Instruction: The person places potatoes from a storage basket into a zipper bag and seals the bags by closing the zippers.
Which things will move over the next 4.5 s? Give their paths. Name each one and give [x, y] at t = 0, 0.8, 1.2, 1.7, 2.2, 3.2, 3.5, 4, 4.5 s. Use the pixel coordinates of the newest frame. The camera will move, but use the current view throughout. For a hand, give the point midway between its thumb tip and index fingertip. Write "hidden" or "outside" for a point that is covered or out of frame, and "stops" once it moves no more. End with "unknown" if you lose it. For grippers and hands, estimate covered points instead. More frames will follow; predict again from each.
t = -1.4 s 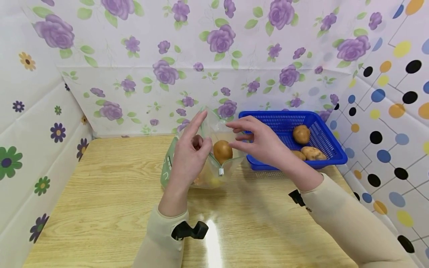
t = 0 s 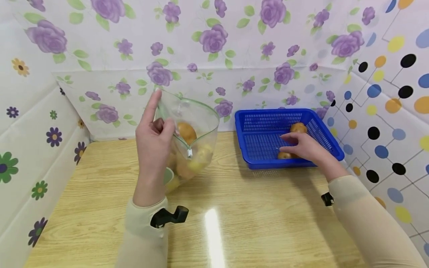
clear zipper bag with green trim: [188, 144] [198, 149] [200, 150] stops
oval brown potato: [287, 156] [287, 156] [287, 156] [287, 154] [283, 153] [274, 134] [268, 130] [256, 124] [241, 124]
left hand: [166, 108] [181, 120] [185, 121] [185, 122] [187, 122] stops
right hand: [276, 143] [283, 144] [283, 148] [284, 150] [280, 151] [271, 133] [266, 129] [256, 123] [243, 122]

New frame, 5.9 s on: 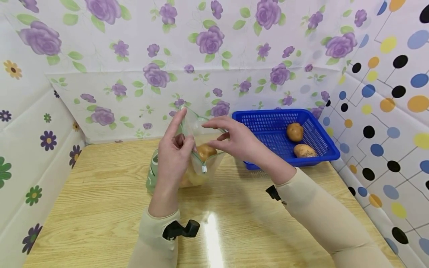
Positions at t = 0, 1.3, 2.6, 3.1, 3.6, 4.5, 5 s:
pale mottled potato: [305, 151] [305, 151] [305, 151] [305, 151] [301, 151] [299, 149] [295, 140]
right hand: [204, 135] [266, 127] [292, 134] [293, 138] [294, 142] [292, 147] [287, 134]

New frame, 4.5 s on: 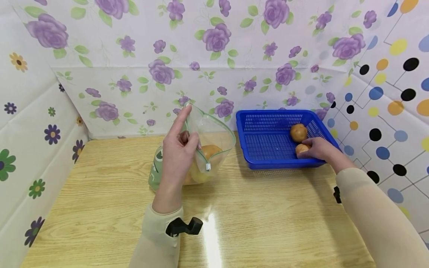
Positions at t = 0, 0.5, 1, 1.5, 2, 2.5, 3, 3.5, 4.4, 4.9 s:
pale mottled potato: [303, 150] [299, 140] [288, 129] [273, 122] [256, 119] [236, 122] [215, 130] [208, 134] [199, 132] [196, 132]
left hand: [191, 120] [191, 120] [191, 121] [192, 121] [192, 121] [192, 121] [192, 121] [192, 120] [183, 111] [182, 104]
right hand: [296, 147] [291, 135] [282, 123] [269, 116] [253, 114] [232, 117] [214, 126] [206, 131] [207, 129] [212, 126]

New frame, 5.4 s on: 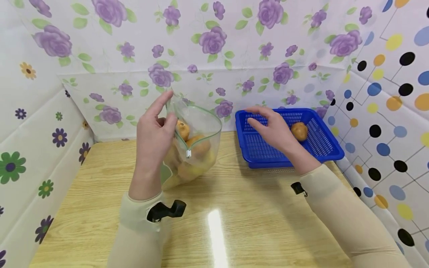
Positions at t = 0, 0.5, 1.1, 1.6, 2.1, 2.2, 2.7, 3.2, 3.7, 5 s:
smooth dark golden potato: [300, 131] [298, 130] [297, 129] [297, 130] [292, 132] [292, 132] [291, 135] [291, 133] [291, 123] [226, 114]
left hand: [171, 104] [170, 106] [172, 110] [174, 112] [175, 113] [175, 112] [176, 113] [176, 113] [178, 113] [180, 114]
right hand: [244, 114] [279, 119] [289, 124] [293, 128] [288, 131] [287, 131] [288, 132] [288, 129] [287, 120] [225, 115]

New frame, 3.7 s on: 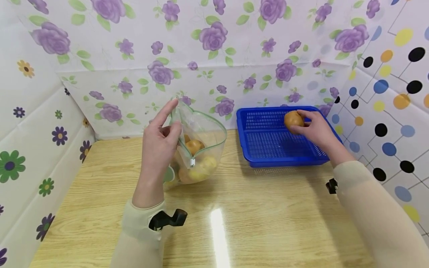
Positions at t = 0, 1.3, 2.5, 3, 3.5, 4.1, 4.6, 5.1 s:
smooth dark golden potato: [294, 121] [226, 113] [208, 153] [210, 150] [210, 152] [208, 155] [208, 149] [209, 142]
left hand: [177, 112] [178, 112] [178, 113] [178, 112] [180, 113] [182, 114] [177, 118] [180, 124]
right hand: [289, 119] [225, 113] [197, 130] [208, 118] [201, 110] [196, 118] [211, 108] [220, 102]

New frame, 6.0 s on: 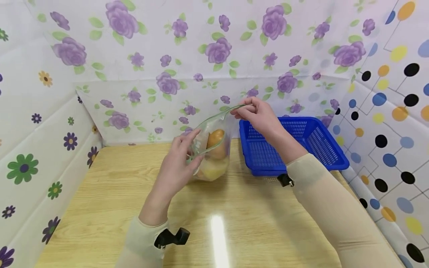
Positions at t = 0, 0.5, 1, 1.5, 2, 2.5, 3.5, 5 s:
smooth dark golden potato: [216, 140] [214, 143] [208, 139] [205, 142] [207, 140] [207, 138] [211, 139] [212, 140]
left hand: [200, 144] [183, 138] [169, 124] [169, 116] [168, 121] [173, 113] [178, 111] [179, 113]
right hand: [235, 109] [245, 114] [246, 114] [245, 113] [249, 113] [247, 104] [189, 104] [182, 111]

